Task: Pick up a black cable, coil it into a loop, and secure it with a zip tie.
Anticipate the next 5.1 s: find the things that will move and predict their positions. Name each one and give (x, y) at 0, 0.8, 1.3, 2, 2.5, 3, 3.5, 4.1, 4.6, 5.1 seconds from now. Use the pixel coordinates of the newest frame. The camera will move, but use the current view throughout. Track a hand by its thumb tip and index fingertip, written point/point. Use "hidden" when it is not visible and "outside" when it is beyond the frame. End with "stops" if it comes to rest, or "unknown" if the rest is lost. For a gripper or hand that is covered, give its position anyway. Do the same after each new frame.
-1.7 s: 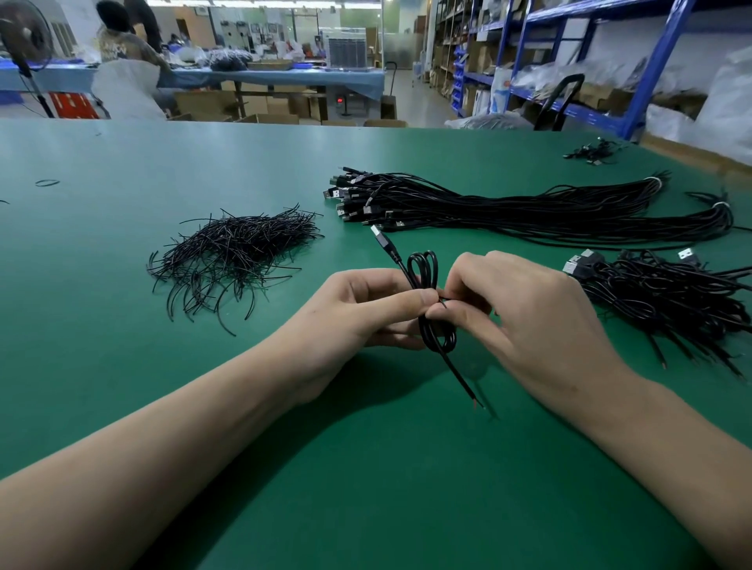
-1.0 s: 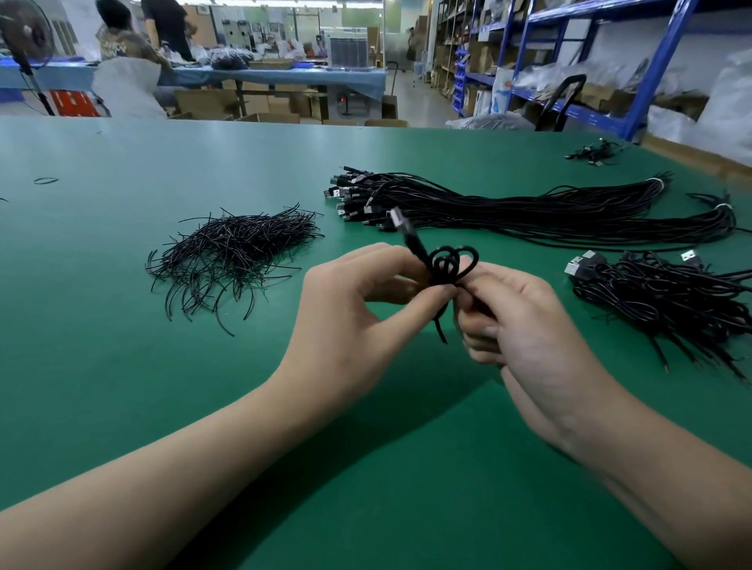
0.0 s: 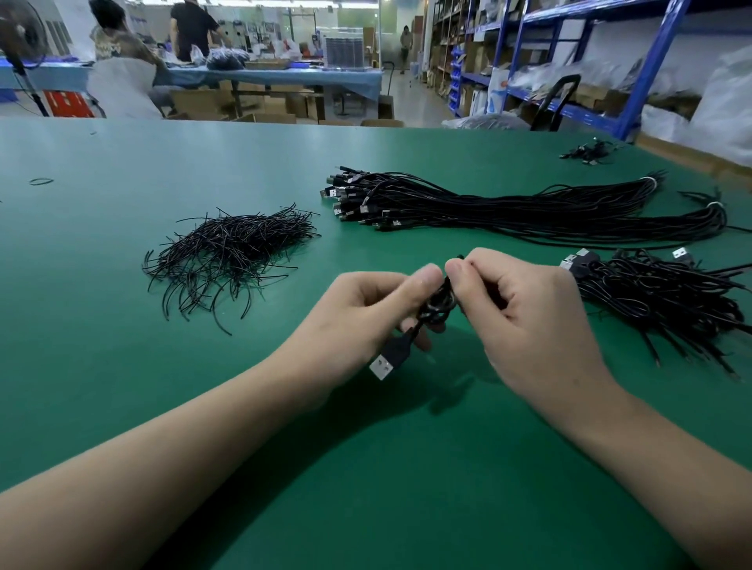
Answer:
black USB cable with tie: (432, 308) (454, 280) (457, 307) (453, 296) (466, 281) (447, 303) (452, 291) (442, 296) (451, 307) (461, 282)
left hand: (435, 273)/(441, 317) (436, 270)/(434, 280) (455, 276)/(455, 319) (460, 296)/(447, 303) (451, 288)/(433, 287) (449, 280)/(469, 319) (451, 304)/(448, 288) (436, 259)/(455, 327) (456, 301)/(447, 315) (453, 291)/(442, 285)
right hand: (455, 261)/(490, 312) (454, 252)/(467, 315) (445, 262)/(479, 317) (456, 242)/(444, 297) (458, 251)/(449, 316) (462, 251)/(489, 307) (451, 253)/(447, 314) (454, 256)/(482, 310) (449, 253)/(474, 312) (450, 259)/(465, 317)

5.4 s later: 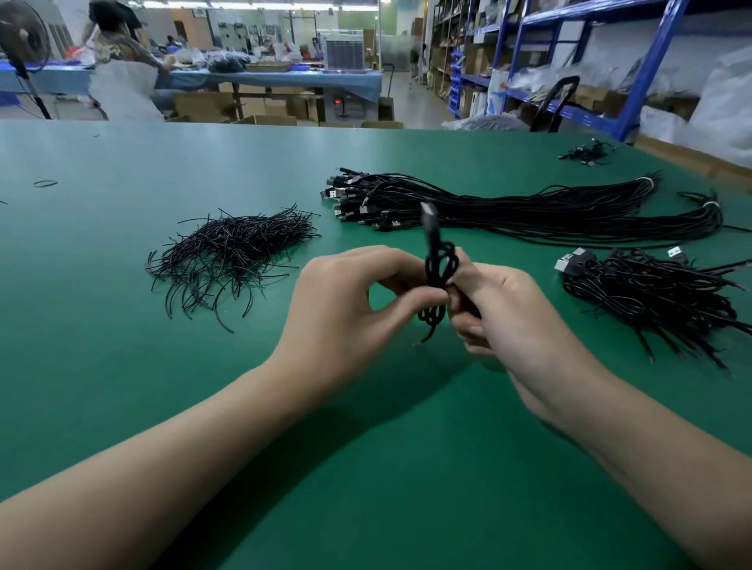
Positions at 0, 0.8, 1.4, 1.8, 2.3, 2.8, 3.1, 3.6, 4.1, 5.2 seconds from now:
black USB cable with tie: (438, 280) (547, 233) (669, 263) (686, 268) stops
black USB cable: hidden hidden hidden hidden hidden (394, 201) (419, 198) (419, 229) (421, 213) (432, 97)
left hand: (440, 286)/(429, 288) (365, 263)/(383, 252) (309, 277)/(332, 269) (359, 262)/(365, 241) (404, 214)/(405, 207) (390, 196)/(394, 202) (403, 191)/(410, 206) (423, 238)/(404, 255) (428, 214)/(414, 226) (440, 56)/(439, 67)
right hand: (450, 247)/(455, 306) (535, 235)/(552, 242) (667, 251)/(713, 259) (444, 259)/(458, 229) (439, 253)/(461, 226) (437, 223)/(473, 184) (435, 220)/(468, 197) (437, 218)/(470, 197) (437, 218)/(470, 198) (415, 133)/(441, 189)

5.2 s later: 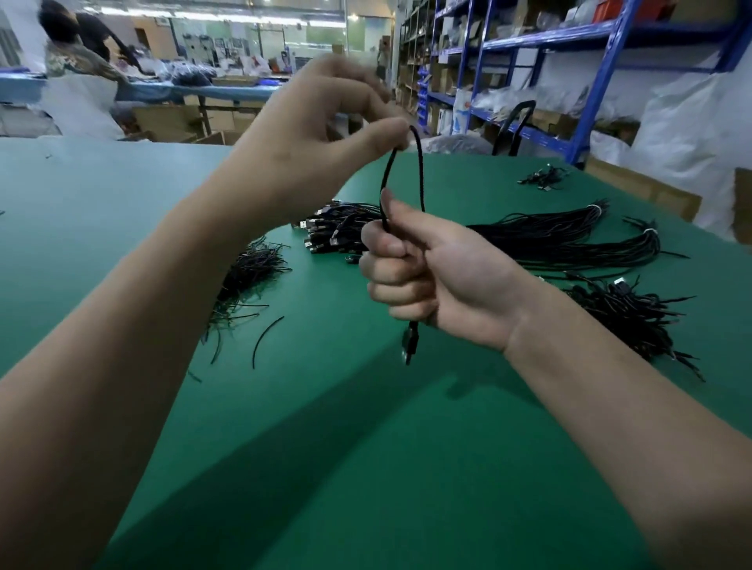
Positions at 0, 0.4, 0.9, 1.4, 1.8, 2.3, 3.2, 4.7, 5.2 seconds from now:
black USB cable: (394, 165) (387, 215) (428, 178) (461, 223) (454, 230) (431, 215) (434, 195) (432, 253) (452, 251)
left hand: (400, 127)/(399, 136) (365, 209)/(372, 220) (367, 134)/(375, 135) (438, 243)/(418, 265) (437, 227)/(423, 244) (414, 139)/(396, 167) (438, 170)/(413, 195) (407, 222)/(402, 206) (419, 236)/(424, 235)
right hand: (378, 194)/(404, 251) (368, 197)/(423, 243) (435, 179)/(484, 228) (444, 144)/(437, 169) (441, 171)/(422, 208) (422, 184)/(427, 243) (423, 147)/(423, 226) (396, 236)/(393, 281) (423, 246)/(426, 297)

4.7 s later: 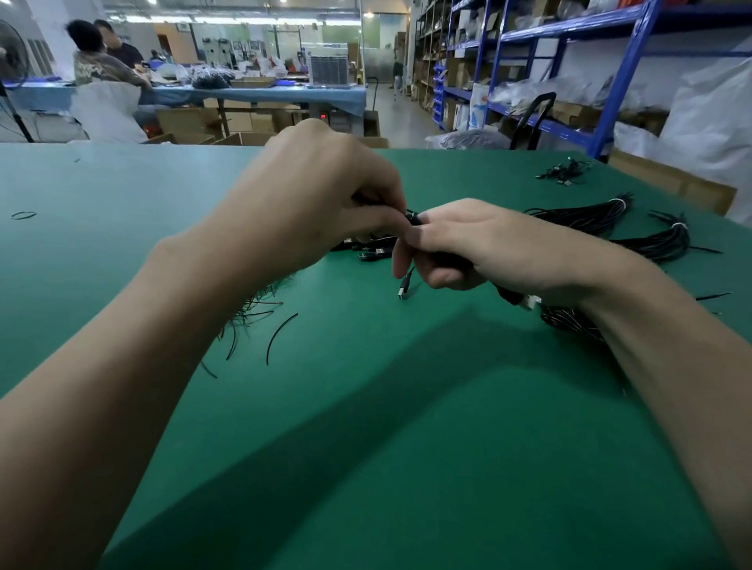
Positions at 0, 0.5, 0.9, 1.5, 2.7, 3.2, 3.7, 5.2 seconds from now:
black USB cable: (444, 249) (465, 247) (462, 242) (424, 196) (429, 217) (418, 219) (410, 221) (400, 248)
thin black twist tie: (276, 334) (276, 334) (276, 334) (276, 334) hidden hidden hidden (341, 287)
left hand: (419, 218)/(414, 202) (431, 232)/(436, 231) (431, 224)/(427, 227) (391, 183)/(393, 197) (436, 203)/(443, 206) (412, 198)/(432, 215) (396, 181)/(413, 203) (342, 286)/(335, 301)
right hand: (408, 232)/(405, 278) (435, 242)/(437, 294) (438, 228)/(435, 265) (514, 85)/(504, 148) (429, 222)/(412, 228) (402, 230)/(400, 247) (401, 199)/(406, 245) (386, 230)/(393, 262)

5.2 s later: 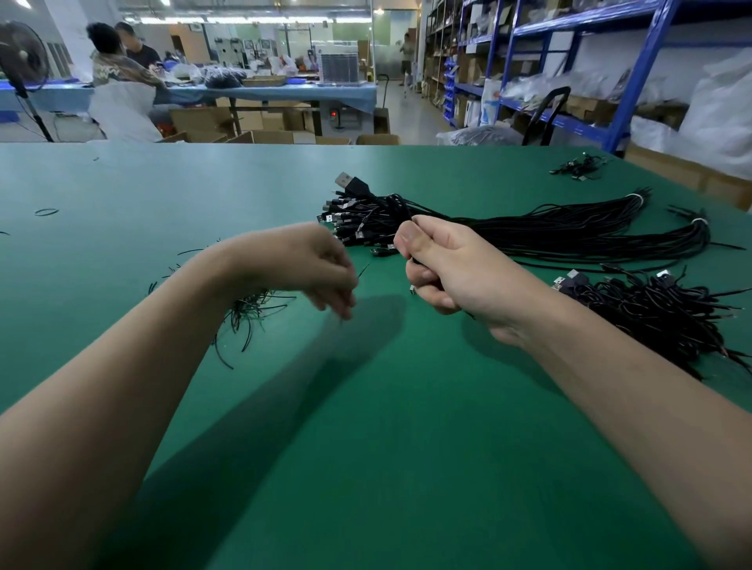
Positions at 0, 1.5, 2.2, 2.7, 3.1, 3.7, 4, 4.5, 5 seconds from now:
black USB cable: (414, 241) (422, 201) (415, 201) (423, 193) (426, 198) (427, 198) (426, 192) stops
thin black twist tie: (356, 280) (424, 191) (428, 195) (438, 188) (440, 191) (436, 188) (437, 183) (441, 193) (444, 189)
left hand: (355, 280)/(348, 295) (410, 205)/(427, 214) (406, 189)/(412, 210) (411, 190)/(425, 203) (426, 193)/(423, 201) (423, 189)/(424, 204) (418, 183)/(420, 194) (426, 197)/(428, 198) (422, 186)/(430, 213)
right hand: (401, 223)/(406, 255) (415, 202)/(411, 232) (414, 227)/(429, 232) (416, 211)/(417, 230) (420, 216)/(416, 240) (437, 206)/(428, 237) (432, 201)/(388, 220) (434, 215)/(412, 216) (430, 208)/(422, 220)

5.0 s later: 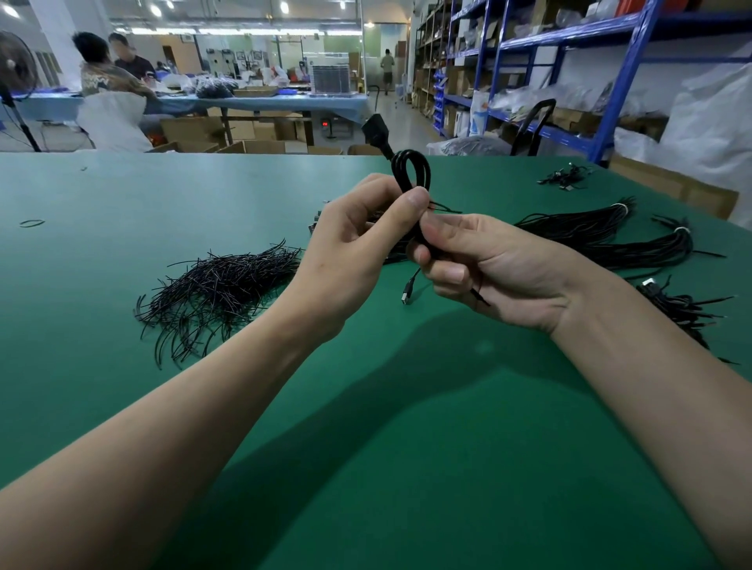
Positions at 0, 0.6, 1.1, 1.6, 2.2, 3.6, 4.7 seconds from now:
thin black twist tie: (434, 207) (418, 215) (431, 211) (423, 204) (431, 213) (420, 192) (420, 207)
left hand: (413, 199)/(421, 225) (402, 201)/(402, 226) (415, 207)/(418, 213) (411, 198)/(397, 201) (412, 212)/(413, 216) (410, 190)/(403, 228) (415, 206)/(405, 245)
right hand: (421, 222)/(413, 233) (423, 210)/(421, 240) (433, 206)/(438, 237) (428, 195)/(441, 231) (431, 204)/(437, 239) (427, 183)/(439, 231) (427, 200)/(441, 240)

